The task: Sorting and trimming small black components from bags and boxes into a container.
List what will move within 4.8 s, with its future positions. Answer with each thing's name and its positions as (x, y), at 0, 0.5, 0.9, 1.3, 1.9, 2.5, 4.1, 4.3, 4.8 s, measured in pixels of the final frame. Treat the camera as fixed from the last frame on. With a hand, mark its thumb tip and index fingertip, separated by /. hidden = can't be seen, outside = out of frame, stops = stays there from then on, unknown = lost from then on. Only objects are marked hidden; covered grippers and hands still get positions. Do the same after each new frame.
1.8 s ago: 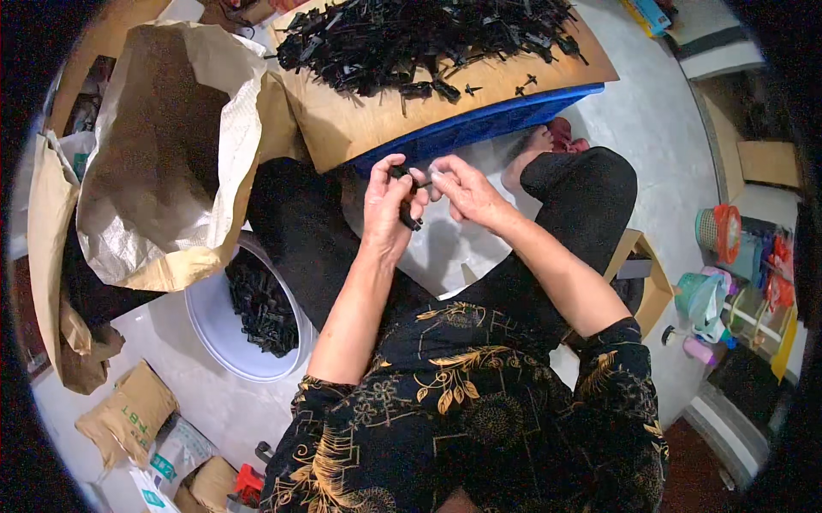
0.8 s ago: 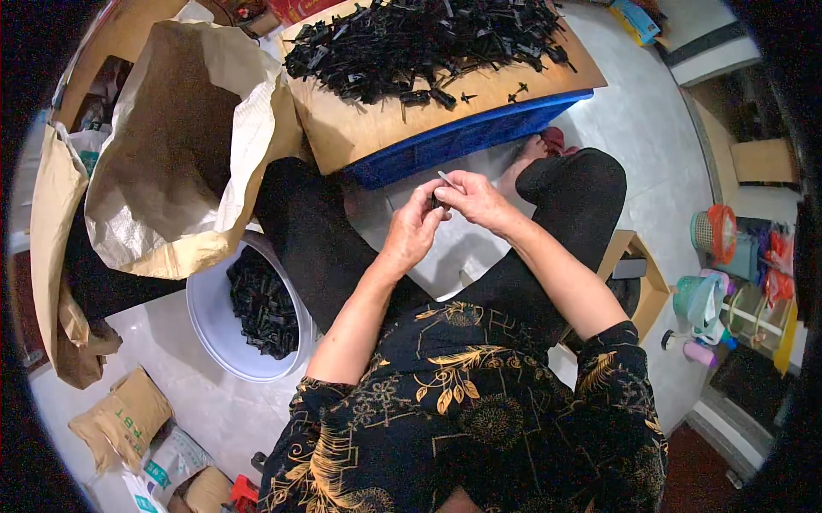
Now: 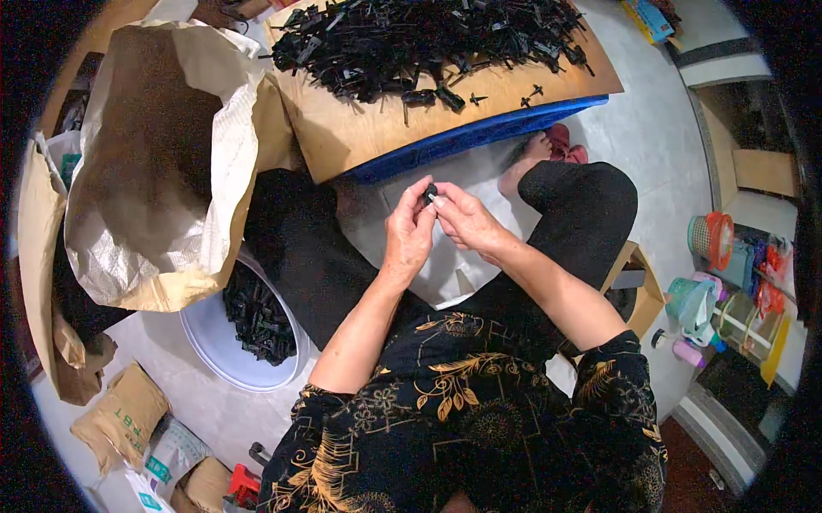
small metal trimming blade: (433, 199) hidden hidden hidden hidden (437, 216) (444, 186) (446, 186) (447, 194)
black plastic component: (429, 194) (402, 192) hidden hidden hidden hidden hidden hidden hidden
black plastic component: (450, 99) (450, 99) (454, 93) (476, 73) (445, 259) (424, 218) (404, 204) (432, 223) (439, 218)
left hand: (432, 206)/(429, 183) (407, 207)/(403, 180) (244, 316)/(233, 296) (295, 306)/(291, 287) (422, 250)/(459, 222) (446, 225)/(431, 201) (406, 205)/(400, 180) (425, 213)/(426, 186) (445, 228)/(445, 195)
right hand: (436, 199)/(425, 192) (427, 178)/(424, 179) (455, 105)/(470, 89) (493, 84)/(499, 71) (472, 244)/(443, 223) (444, 213)/(441, 211) (439, 203)/(434, 200) (444, 201)/(437, 199) (440, 211)/(441, 215)

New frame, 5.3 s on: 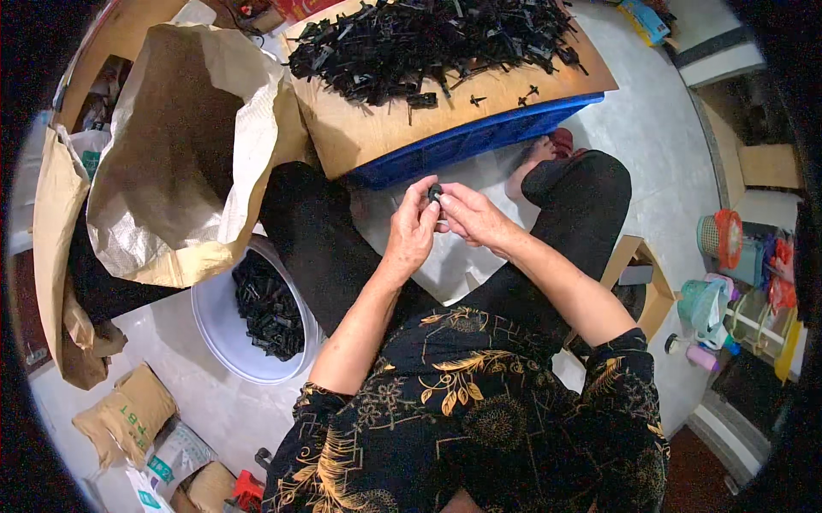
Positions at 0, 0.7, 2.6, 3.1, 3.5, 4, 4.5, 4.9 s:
small metal trimming blade: (438, 198) (440, 196) hidden hidden (443, 205) (432, 199) (440, 180) (447, 184)
black plastic component: (434, 192) (434, 195) (421, 253) (419, 247) (414, 241) (408, 234) (402, 227) (418, 244)
black plastic component: (423, 101) (423, 101) (441, 237) (434, 201) (433, 201) (425, 198) (402, 188) (437, 210)
left hand: (435, 204)/(435, 181) (438, 203)/(438, 181) (428, 220)/(456, 197) (451, 216)/(441, 185) (451, 214)/(439, 193) (434, 205)/(425, 187) (407, 187)/(400, 171) (434, 202)/(442, 186)
right hand: (443, 194)/(429, 193) (438, 195)/(436, 200) (470, 229)/(444, 217) (462, 198)/(459, 197) (449, 205)/(449, 209) (436, 204)/(436, 202) (437, 192)/(435, 191) (443, 198)/(438, 197)

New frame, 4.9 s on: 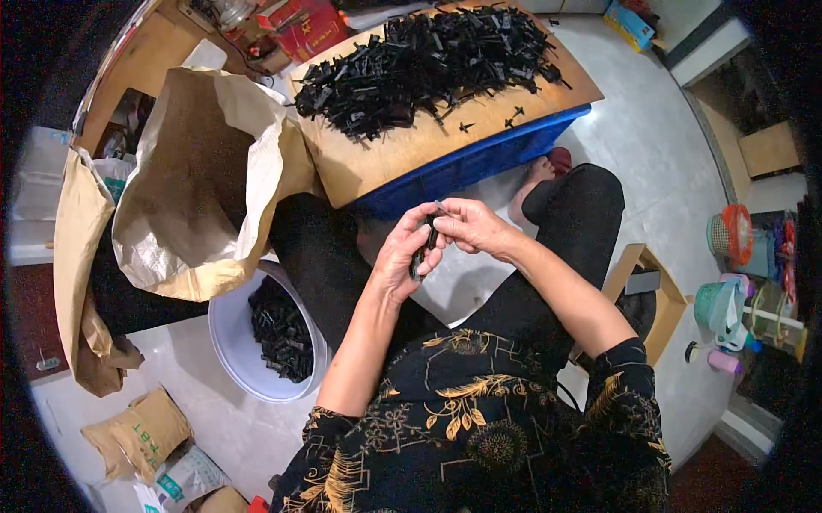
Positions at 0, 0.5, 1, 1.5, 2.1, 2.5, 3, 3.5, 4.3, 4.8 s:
small metal trimming blade: (441, 208) (448, 203) (434, 212) (432, 217) (445, 117) (423, 121) (430, 150) (440, 194) (439, 188) (434, 198)
black plastic component: (430, 231) (438, 219) (430, 207) (429, 211) hidden hidden hidden hidden hidden hidden
black plastic component: hidden hidden hidden hidden hidden hidden hidden (419, 188) (431, 214) (421, 205)
left hand: (428, 225)/(436, 210) (443, 229)/(442, 205) (432, 217)/(431, 199) (429, 218)/(426, 197) (284, 313)/(276, 297) (265, 326)/(257, 315) (382, 254)/(367, 225) (433, 195)/(396, 170) (441, 226)/(435, 192) (433, 216)/(426, 190)
right hand: (438, 221)/(433, 221) (441, 217)/(437, 217) (437, 211)/(428, 203) (434, 218)/(429, 211) (438, 127)/(454, 131) (408, 120)/(423, 128) (438, 129)/(448, 141) (434, 203)/(447, 216) (430, 203)/(435, 206) (438, 196)/(429, 205)

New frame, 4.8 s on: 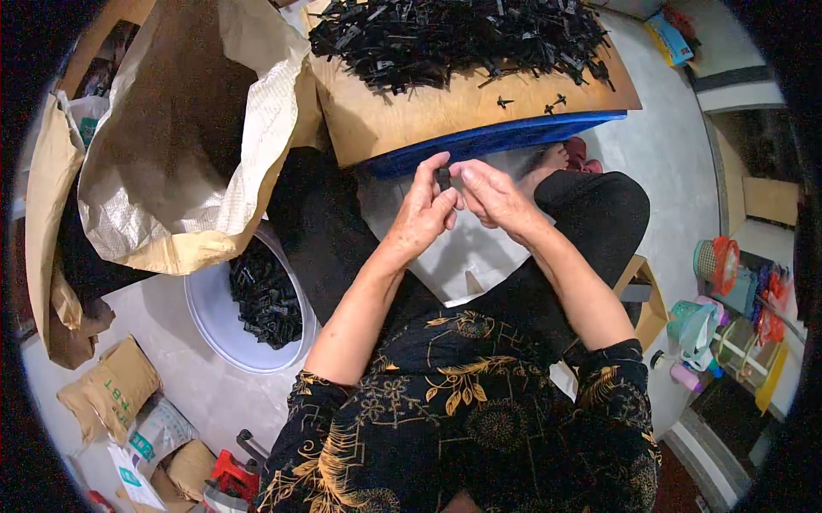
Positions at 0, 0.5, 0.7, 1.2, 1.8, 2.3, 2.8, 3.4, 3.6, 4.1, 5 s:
small metal trimming blade: (459, 172) (452, 181) (452, 182) (446, 179) (454, 179) (462, 179) (446, 189) hidden hidden hidden (487, 161)
black plastic component: (443, 178) (447, 179) (447, 178) (444, 174) (452, 197) (447, 194) (436, 187) (435, 192) (435, 200) (441, 209) hidden
black plastic component: hidden hidden hidden hidden hidden hidden hidden hidden hidden (471, 70) (466, 169)
left hand: (455, 193)/(450, 161) (457, 191)/(456, 163) (456, 191)/(457, 162) (446, 187)/(444, 157) (447, 196)/(467, 165) (458, 207)/(457, 180) (448, 195)/(444, 182) (429, 168)/(433, 172) (429, 169)/(433, 178) (447, 170)/(448, 166) (476, 187)/(469, 156)
right hand: (467, 173)/(452, 178) (458, 184)/(450, 180) (455, 182)/(449, 172) (445, 178)/(438, 163) (469, 191)/(467, 199) (457, 192)/(457, 203) (452, 191)/(453, 202) (467, 122)/(473, 120) (495, 90)/(493, 77) (472, 78)/(479, 77) (476, 174)/(485, 176)

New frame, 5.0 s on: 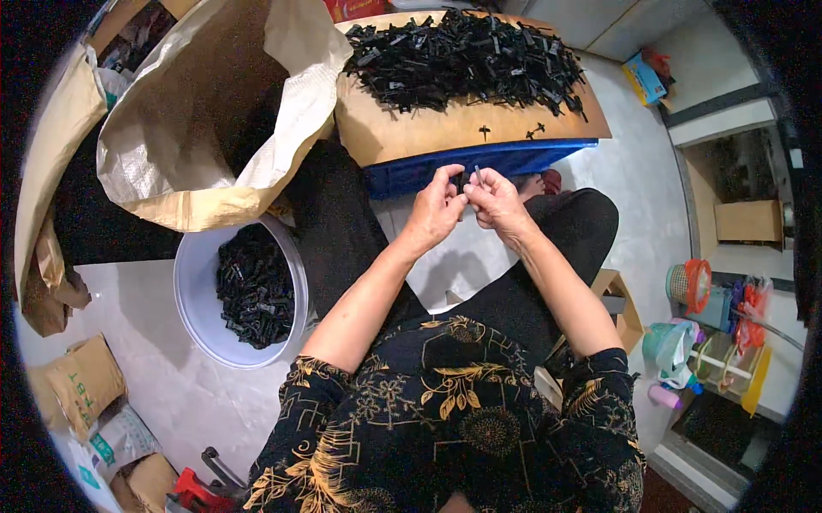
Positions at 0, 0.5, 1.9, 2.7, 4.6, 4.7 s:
small metal trimming blade: (478, 173) (473, 174) (451, 189) (471, 175) hidden hidden
left hand: (466, 197)/(462, 171) (460, 193)/(463, 173) (445, 194)/(447, 176) (457, 194)/(457, 177) (249, 271)/(240, 260) (247, 273)/(238, 263)
right hand: (468, 184)/(475, 187) (463, 182)/(467, 184) (453, 190)/(442, 189) (461, 186)/(461, 190) (520, 110)/(526, 109) (520, 109)/(525, 109)

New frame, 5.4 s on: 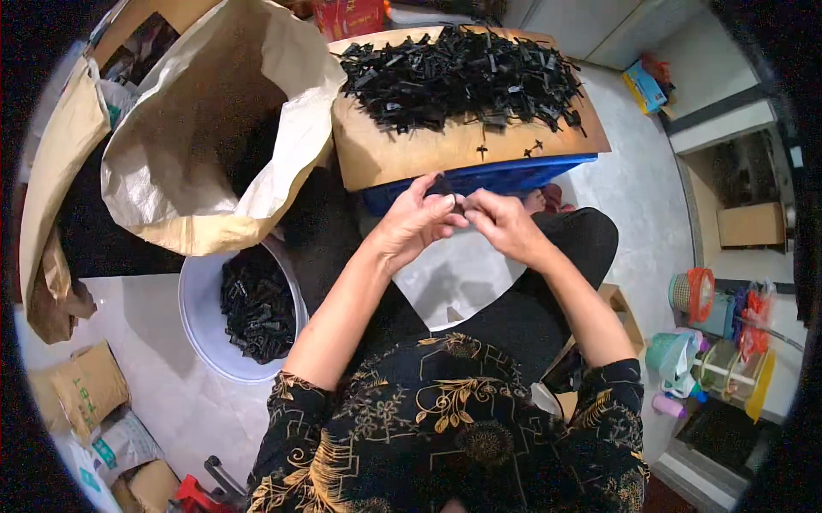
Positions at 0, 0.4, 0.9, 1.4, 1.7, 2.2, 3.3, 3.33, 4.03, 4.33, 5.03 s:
small metal trimming blade: hidden hidden (447, 219) (440, 219) (442, 213) (469, 200) (448, 213) (449, 212) (441, 213) hidden hidden
black plastic component: (443, 189) (435, 206) (439, 219) (435, 221) (433, 214) (444, 218) (444, 208) (444, 208) (438, 212) (425, 222) (429, 240)
black plastic component: (493, 122) (493, 122) (493, 122) (493, 122) (493, 122) (493, 122) (493, 122) (493, 122) (493, 122) (496, 130) (456, 197)
left hand: (447, 200)/(439, 178) (448, 215)/(441, 198) (454, 228)/(446, 215) (441, 224)/(436, 211) (440, 217)/(435, 204) (441, 214)/(448, 196) (445, 222)/(447, 197) (445, 222)/(448, 197) (440, 218)/(444, 197) (428, 207)/(430, 201) (433, 195)/(451, 198)
right hand: (471, 210)/(471, 205) (467, 222)/(466, 217) (453, 221)/(453, 225) (444, 224)/(445, 226) (447, 218)/(445, 218) (460, 214)/(456, 213) (452, 211)/(440, 205) (453, 211)/(440, 205) (438, 216)/(432, 217) (499, 141)/(504, 128) (475, 202)/(469, 187)

